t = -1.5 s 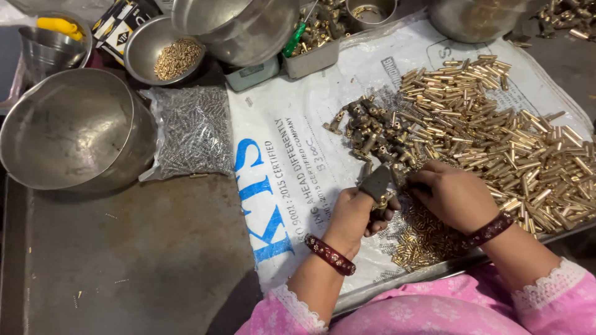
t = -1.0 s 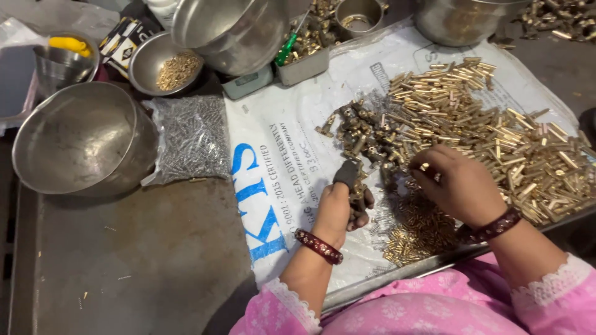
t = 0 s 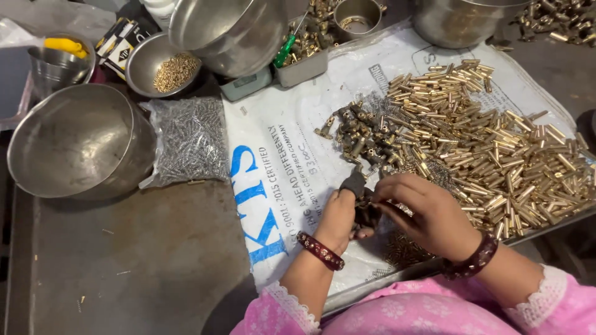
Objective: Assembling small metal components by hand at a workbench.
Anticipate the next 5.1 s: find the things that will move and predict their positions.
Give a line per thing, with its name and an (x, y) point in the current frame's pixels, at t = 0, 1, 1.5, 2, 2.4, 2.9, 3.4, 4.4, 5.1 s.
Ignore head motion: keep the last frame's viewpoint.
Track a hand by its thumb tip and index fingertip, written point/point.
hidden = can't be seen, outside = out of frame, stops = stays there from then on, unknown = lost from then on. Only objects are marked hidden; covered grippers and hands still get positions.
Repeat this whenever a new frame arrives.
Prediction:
handful of brass fittings: (363, 214) (363, 194) (331, 178) (363, 187) (372, 202) (368, 192) (362, 195) (367, 211) (363, 208)
left hand: (354, 177)/(369, 197) (366, 200)/(374, 186) (345, 186)/(336, 166) (369, 199)/(369, 182) (377, 218)/(386, 198) (377, 205)/(380, 187) (371, 209)/(382, 191) (362, 186)/(374, 209) (353, 173)/(374, 197)
right hand: (385, 211)/(379, 198) (399, 186)/(400, 172) (378, 183)/(371, 173) (392, 179)/(384, 169) (389, 201)/(389, 193) (386, 192)/(380, 184) (430, 150)/(432, 138) (409, 184)/(402, 174) (394, 187)/(389, 176)

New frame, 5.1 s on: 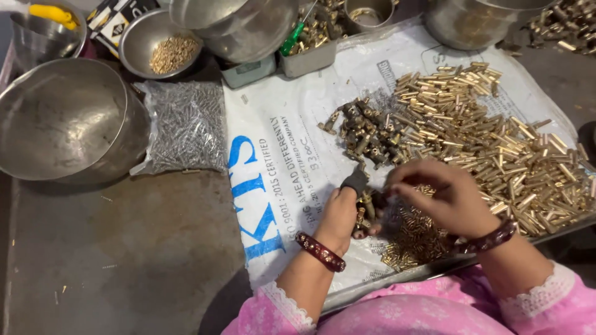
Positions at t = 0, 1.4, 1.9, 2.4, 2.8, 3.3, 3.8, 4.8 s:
handful of brass fittings: (365, 210) (364, 196) (356, 187) (373, 208) (374, 197) (376, 203) (385, 214) (362, 211)
left hand: (357, 175)/(377, 200) (374, 205)/(378, 197) (368, 200)/(364, 186) (387, 214)/(383, 197) (379, 210)/(384, 193) (383, 216)/(384, 196) (396, 226)/(392, 211) (360, 175)/(378, 203)
right hand: (400, 191)/(394, 180) (407, 165)/(411, 150) (394, 185)/(388, 176) (390, 204)/(386, 193) (440, 152)/(441, 143) (418, 178)/(411, 167) (407, 200)/(393, 196) (411, 194)/(407, 181)

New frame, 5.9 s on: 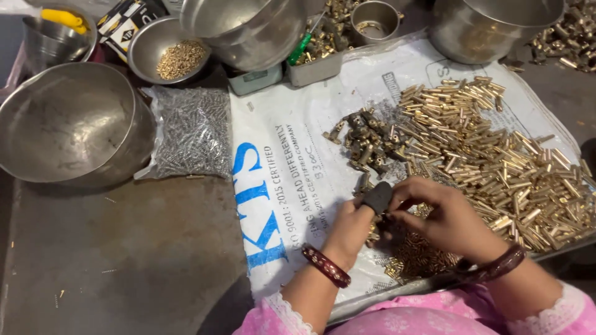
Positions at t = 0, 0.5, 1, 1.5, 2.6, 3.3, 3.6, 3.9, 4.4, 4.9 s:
brass valve fitting: hidden hidden (352, 182) (366, 193) (369, 206) (362, 207) (363, 206) (364, 193) (366, 194) (371, 205)
handful of brass fittings: (374, 228) (376, 233) (356, 220) (364, 223) hidden hidden hidden (364, 227) (365, 228) hidden
left hand: (376, 199)/(391, 203) (382, 207)/(392, 216) (356, 192)/(364, 180) (373, 203)/(373, 189) (374, 219)/(379, 203) (382, 218)/(385, 207) (378, 216)/(383, 202) (370, 204)/(378, 191) (382, 202)/(383, 200) (378, 220)/(381, 200)
right hand: (397, 216)/(396, 204) (412, 163)/(410, 150) (404, 208)/(398, 197) (403, 205)/(398, 191) (394, 192)/(402, 183) (385, 199)/(389, 194) (389, 199)/(393, 196) (443, 175)/(447, 160) (442, 174)/(444, 165) (412, 198)/(404, 186)

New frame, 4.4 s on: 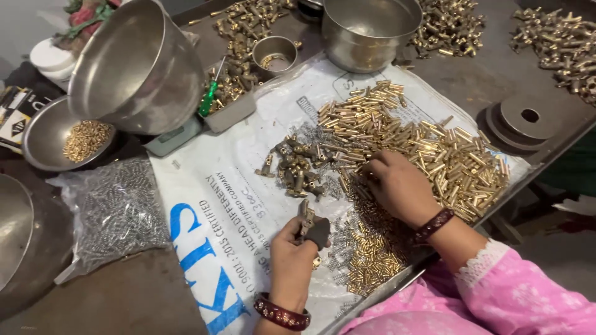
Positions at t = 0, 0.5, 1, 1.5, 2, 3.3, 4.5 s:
brass valve fitting: (306, 221) (315, 232) (318, 237) (331, 244) hidden (318, 250) outside
handful of brass fittings: (315, 256) hidden hidden hidden (327, 272) (321, 259) hidden
left hand: (323, 225)/(324, 222) (325, 243)/(324, 221) (328, 245)/(327, 226) (349, 251)/(351, 239) (338, 237)/(349, 241) (306, 222)/(319, 226) (275, 237)/(264, 217)
right hand: (370, 181)/(369, 171) (347, 214)/(337, 204) (347, 205)/(336, 191) (344, 230)/(340, 220) (340, 233)/(334, 224) (331, 239)/(328, 226) (349, 224)/(349, 214)

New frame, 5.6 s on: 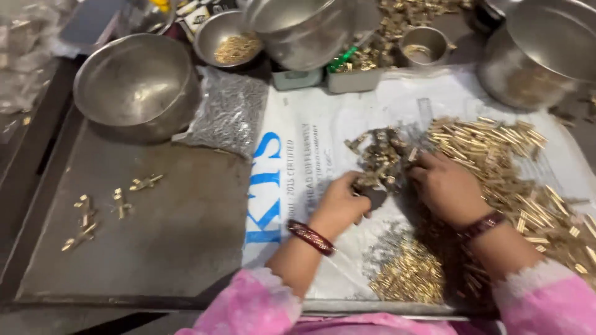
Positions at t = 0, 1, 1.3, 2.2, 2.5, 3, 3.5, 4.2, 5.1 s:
brass valve fitting: (367, 181) (381, 217) (378, 217) (378, 233) (385, 246) (374, 222) (379, 230) (384, 233) hidden
left hand: (368, 200)/(372, 183) (379, 234)/(384, 214) (380, 234)/(398, 216) (382, 244)/(389, 225) (388, 264)/(396, 250) (376, 238)/(394, 228) (376, 245)/(390, 230) (381, 249)/(391, 240) (374, 222)/(380, 228)
right hand: (423, 182)/(415, 176) (435, 207)/(434, 195) (415, 225)/(411, 212) (407, 230)/(403, 218) (400, 248)/(398, 239) (422, 168)/(437, 162) (449, 211)/(443, 201) (404, 226)/(401, 221) (416, 176)/(418, 169)

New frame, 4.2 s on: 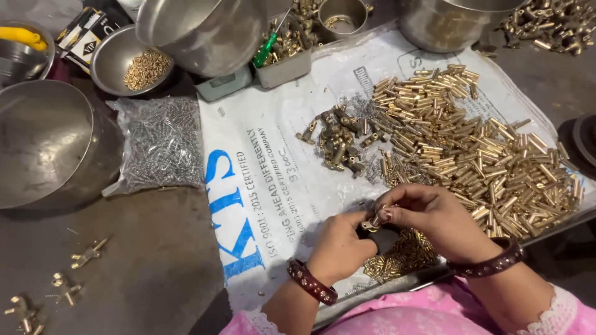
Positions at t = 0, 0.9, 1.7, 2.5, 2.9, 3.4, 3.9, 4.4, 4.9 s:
brass valve fitting: (371, 224) hidden (346, 225) (349, 232) hidden hidden hidden hidden hidden
brass valve fitting: hidden hidden hidden hidden hidden (337, 204) (356, 215) (350, 209) (347, 212)
left hand: (373, 242)/(379, 228) (357, 216)/(365, 220) (337, 193)/(349, 207) (341, 203)/(356, 213) (342, 216)/(359, 202) (349, 215)/(354, 198) (365, 231)/(365, 218) (357, 226)/(368, 202) (354, 229)/(364, 207)
right hand: (389, 212)/(384, 207) (382, 155)/(381, 148) (363, 221)/(361, 212) (363, 181)/(362, 172) (379, 148)/(378, 137) (379, 166)/(370, 158) (372, 208)/(368, 197) (382, 132)/(381, 122) (395, 179)/(392, 167)

